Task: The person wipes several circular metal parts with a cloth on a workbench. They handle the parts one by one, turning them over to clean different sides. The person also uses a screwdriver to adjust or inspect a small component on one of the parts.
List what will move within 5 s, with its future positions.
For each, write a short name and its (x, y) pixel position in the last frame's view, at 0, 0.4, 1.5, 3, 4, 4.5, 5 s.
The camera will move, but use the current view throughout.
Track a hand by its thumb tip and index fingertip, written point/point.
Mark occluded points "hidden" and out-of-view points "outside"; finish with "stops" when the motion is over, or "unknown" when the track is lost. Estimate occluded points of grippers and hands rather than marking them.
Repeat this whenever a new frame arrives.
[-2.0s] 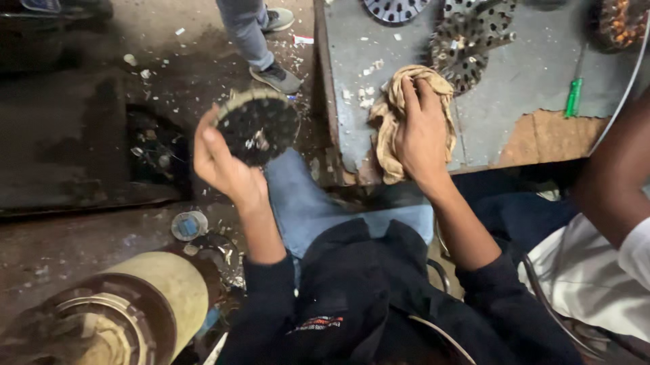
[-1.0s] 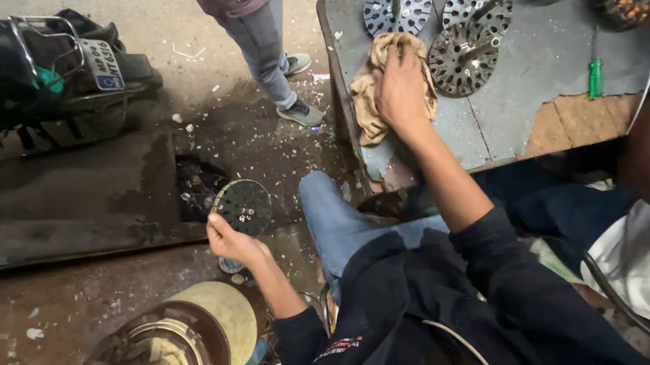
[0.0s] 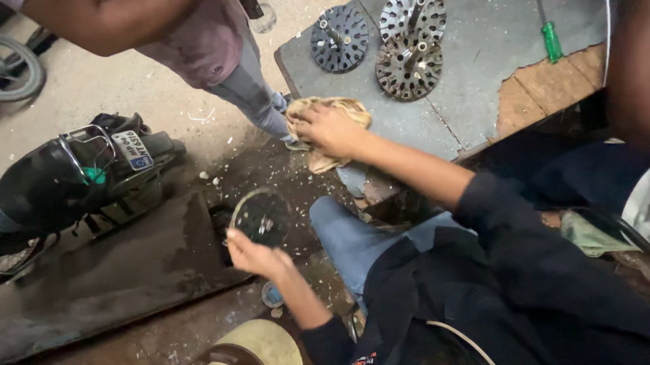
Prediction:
beige cloth: (329, 130) (383, 148) (368, 157) (367, 144) (377, 164) (381, 165) (384, 162)
dark slotted metal disc with shaft: (260, 219) (319, 138) (339, 135) (342, 138) (345, 132) (345, 135) (339, 133)
left hand: (228, 231)/(243, 224) (290, 135)/(294, 129) (314, 123)/(321, 121) (315, 121)/(332, 109) (313, 120)/(330, 108) (313, 119)/(329, 107) (307, 120)/(323, 109)
right hand: (310, 143)/(294, 124) (398, 147)/(386, 120) (363, 171)/(347, 149) (378, 159)/(351, 138) (381, 176)/(358, 157) (378, 173)/(358, 154) (387, 180)/(366, 161)

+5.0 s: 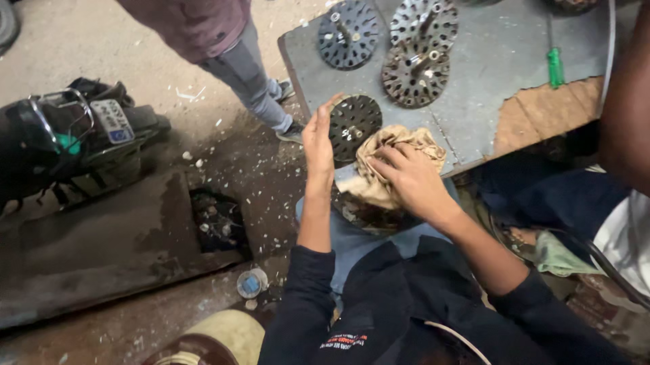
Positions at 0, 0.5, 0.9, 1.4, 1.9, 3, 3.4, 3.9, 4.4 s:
beige cloth: (394, 162) (369, 144) (379, 159) (387, 162) (354, 159) (363, 142) (353, 149) (358, 147) (359, 149)
dark slotted metal disc with shaft: (353, 128) (345, 138) (336, 142) (336, 147) (333, 143) (334, 136) stops
left hand: (324, 110)/(340, 102) (346, 141)/(332, 119) (308, 139)/(320, 119) (306, 143)/(313, 125) (308, 139)/(315, 122) (309, 132)/(316, 115) stops
right hand: (395, 181)/(377, 159) (371, 147)/(365, 115) (396, 159)/(375, 139) (398, 177)/(369, 157) (352, 158)/(339, 130) (373, 127)/(354, 114) (361, 139)/(330, 135) (365, 139)/(346, 130) (352, 156)/(342, 127)

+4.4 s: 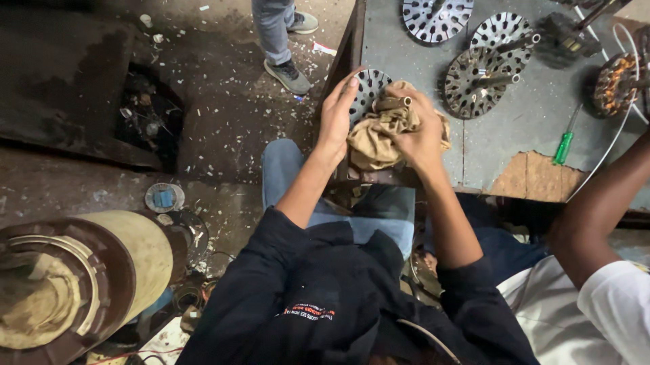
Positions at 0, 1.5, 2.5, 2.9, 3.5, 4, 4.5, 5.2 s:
right hand: (378, 128)/(392, 96) (392, 112)/(416, 108) (395, 127)/(424, 88) (384, 120)/(410, 91) (392, 125)/(416, 114) (395, 121)/(417, 77) (389, 118)/(412, 85) (395, 118)/(420, 103)

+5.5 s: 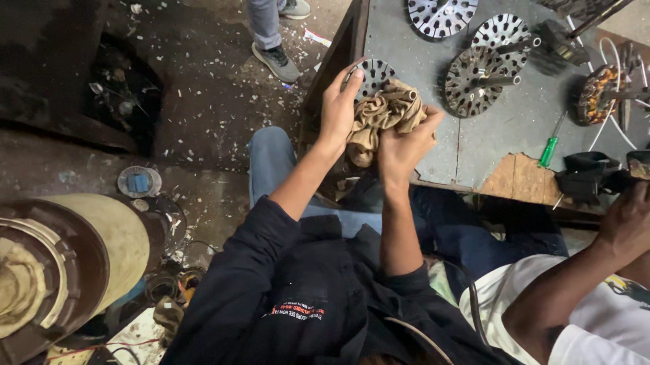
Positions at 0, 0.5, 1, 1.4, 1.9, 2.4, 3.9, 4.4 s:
beige cloth: (386, 116) (394, 132) (394, 108) (392, 111) (388, 119) (411, 130) (385, 127) (393, 145)
dark slotted metal disc with shaft: (372, 87) (377, 90) (367, 86) (367, 86) (372, 86) (376, 91) (390, 95) (380, 108)
left hand: (359, 72)/(366, 63) (360, 72)/(364, 62) (360, 74)/(366, 64) (361, 75)/(366, 65) (359, 73)/(366, 65) (361, 75)/(368, 65) (356, 85)/(363, 80) (347, 88)/(354, 84)
right hand: (394, 115)/(419, 106) (394, 124)/(428, 116) (392, 118)/(409, 74) (388, 109)/(425, 87) (393, 115)/(422, 104) (415, 122)/(458, 112) (376, 133)/(406, 108) (376, 156)/(403, 139)

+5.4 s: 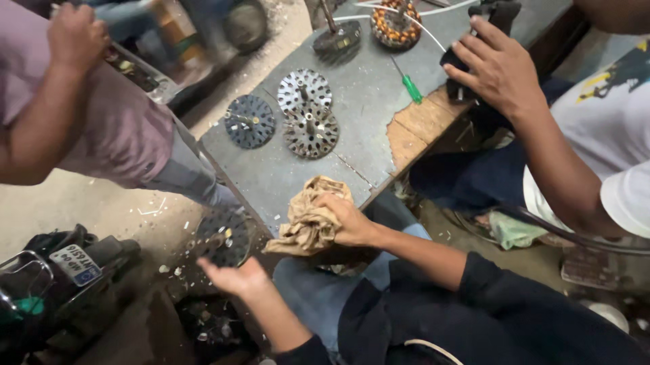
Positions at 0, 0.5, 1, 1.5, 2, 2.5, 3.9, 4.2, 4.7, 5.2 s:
beige cloth: (311, 217) (308, 178) (283, 191) (276, 204) (285, 205) (285, 205) (243, 184) (236, 210) (336, 133) (224, 211)
dark slotted metal disc with shaft: (224, 237) (224, 267) (328, 227) (368, 108) (386, 104) stops
brownish slotted metal disc with shaft: (310, 131) (310, 131) (310, 131) (310, 131) (310, 131) (304, 120) (226, 244) (235, 225) (220, 258) (238, 309)
silver slotted metal disc with shaft: (304, 93) (304, 93) (304, 93) (304, 93) (304, 93) (301, 50) (312, 84) stops
left hand: (200, 259)/(204, 235) (193, 286)/(196, 264) (302, 231)/(305, 214) (308, 196)/(285, 178) (324, 136)/(301, 113) (303, 113)/(304, 105) (199, 279)/(212, 226) (207, 254)/(230, 209) (197, 297)/(200, 235) (212, 359)/(209, 287)
right hand: (317, 233)/(313, 206) (303, 187)/(284, 162) (342, 250)/(339, 247) (379, 96)/(378, 89) (295, 100)/(292, 65) (315, 58)/(300, 45) (254, 182)/(237, 172) (260, 208)/(231, 210) (342, 132)/(334, 116) (227, 203)/(200, 192)

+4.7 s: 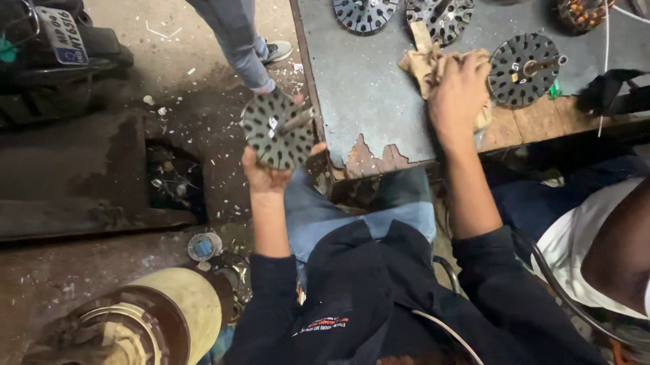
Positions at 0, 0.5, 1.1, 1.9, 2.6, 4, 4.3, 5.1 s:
beige cloth: (442, 76) (300, 86) (383, 83) (444, 67) (327, 102) (419, 133) (532, 77) (376, 138)
brownish slotted metal disc with shaft: (277, 130) (269, 191) (281, 194) (279, 186) (312, 145) (375, 139) (389, 160) (339, 145)
left hand: (249, 151)/(270, 95) (232, 218)/(248, 153) (246, 220)/(259, 159) (243, 213)/(256, 154) (288, 154)/(316, 126) (389, 165)/(357, 93) (403, 182)/(370, 105) (337, 155)/(325, 91)
right hand: (450, 79)/(454, 57) (303, 81)/(286, 52) (378, 84)/(381, 75) (425, 59)/(431, 53) (354, 140)/(329, 105) (427, 133)/(433, 103) (554, 76)/(558, 58) (395, 144)/(374, 127)

